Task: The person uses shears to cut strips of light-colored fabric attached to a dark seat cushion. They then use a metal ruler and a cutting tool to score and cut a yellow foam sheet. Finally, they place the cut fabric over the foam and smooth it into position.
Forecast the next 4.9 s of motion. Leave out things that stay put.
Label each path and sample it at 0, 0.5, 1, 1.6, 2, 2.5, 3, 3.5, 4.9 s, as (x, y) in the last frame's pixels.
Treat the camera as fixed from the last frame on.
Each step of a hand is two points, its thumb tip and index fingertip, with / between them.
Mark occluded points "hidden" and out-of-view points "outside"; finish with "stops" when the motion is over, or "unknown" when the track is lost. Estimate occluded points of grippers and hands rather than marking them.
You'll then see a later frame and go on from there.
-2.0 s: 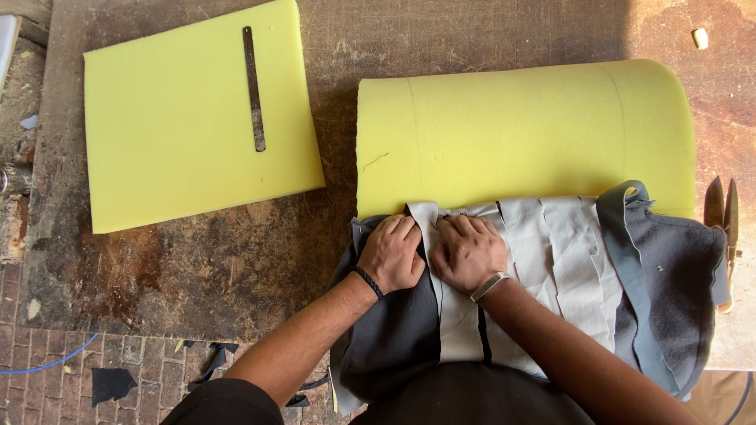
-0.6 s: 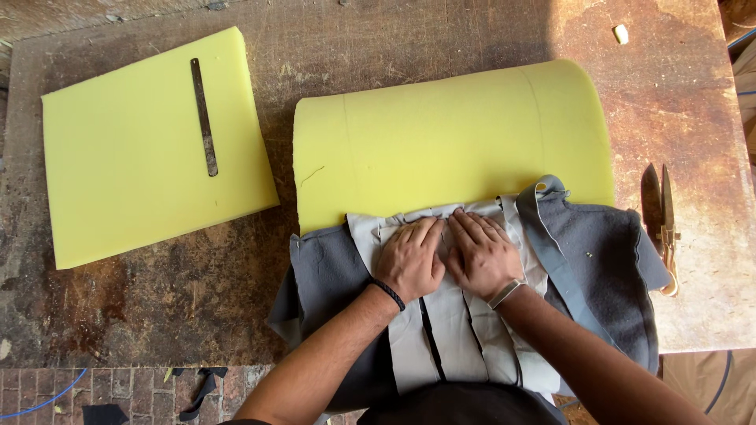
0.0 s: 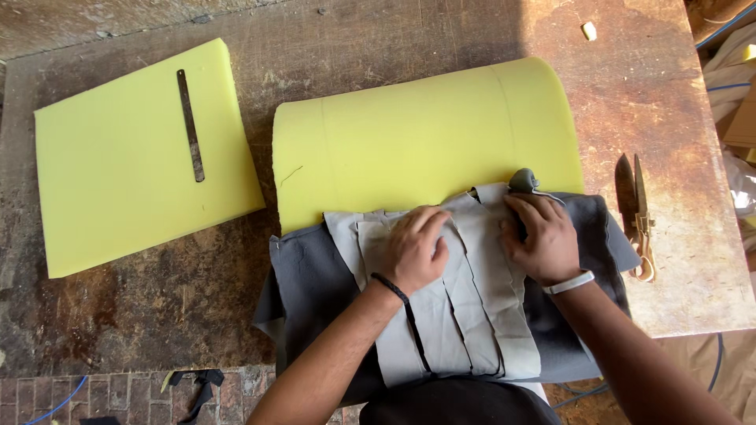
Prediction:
dark grey seat cover with light fabric strips: (449, 293) (448, 293) (455, 288) (462, 281) (457, 284) (456, 287) (450, 289) (439, 285) (440, 283)
left hand: (444, 238)/(447, 212) (481, 241)/(478, 213) (512, 224)/(504, 193) (522, 225)/(533, 192) (517, 226)/(521, 198) (519, 230)/(523, 200) (346, 220)/(342, 197) (328, 247)/(325, 243) (348, 226)/(340, 223)
right hand: (498, 225)/(496, 200) (491, 227)/(491, 207) (553, 203)/(564, 189) (553, 196)/(558, 176) (544, 205)/(537, 190) (545, 211)/(532, 192) (489, 202)/(481, 182) (351, 239)/(347, 230) (360, 241)/(362, 232)

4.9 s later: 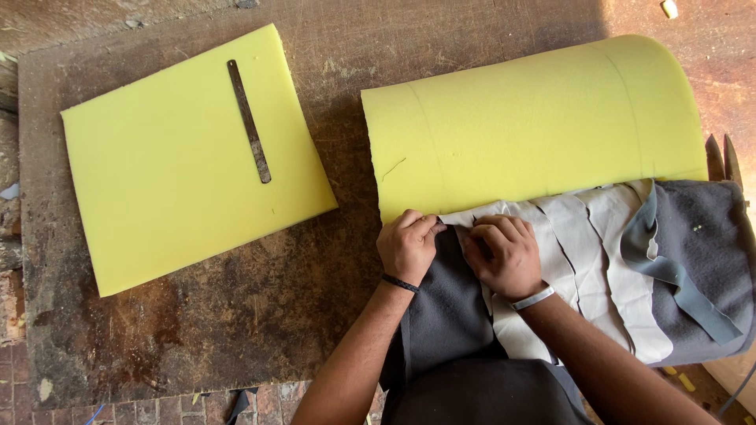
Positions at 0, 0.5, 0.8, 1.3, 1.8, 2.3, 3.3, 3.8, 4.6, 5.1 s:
left hand: (443, 223)/(435, 220) (442, 218)/(432, 218) (440, 211)/(429, 212) (437, 199)/(426, 202) (428, 211)/(438, 202) (426, 214)/(429, 209) (440, 219)/(452, 206) (484, 206)/(492, 179) (538, 217)/(543, 193) (584, 218)/(581, 183)
right hand: (467, 239)/(472, 229) (462, 241)/(455, 219) (461, 238)/(453, 214) (459, 232)/(452, 203) (454, 232)/(451, 206) (467, 232)/(461, 211) (474, 219)/(472, 200) (541, 203)/(545, 176) (600, 197)/(603, 180) (599, 208)/(597, 174)

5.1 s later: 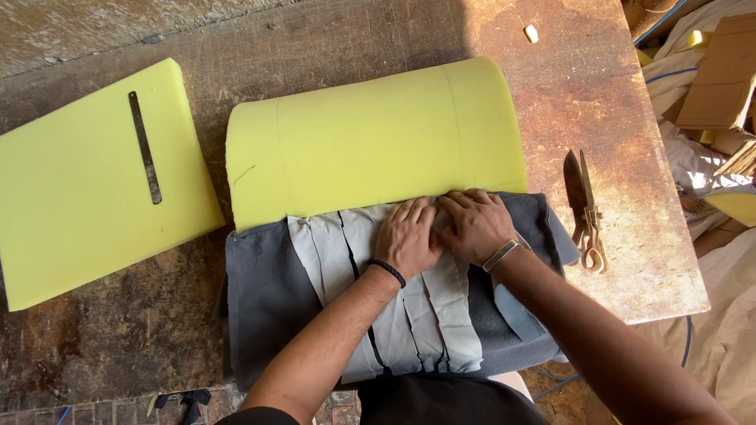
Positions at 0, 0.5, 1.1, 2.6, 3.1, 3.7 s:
dark grey seat cover with light fabric strips: (396, 289) (396, 293) (371, 310) (368, 305) (363, 326) (338, 320)
left hand: (435, 239)/(430, 207) (432, 236)/(431, 214) (261, 240)/(247, 235) (278, 231)/(272, 232) (249, 286)/(254, 282) (182, 423)/(188, 413)
right hand: (443, 229)/(445, 198) (458, 214)/(464, 189) (307, 254)/(302, 233) (287, 254)/(309, 226) (281, 262)/(285, 231) (187, 358)/(182, 341)

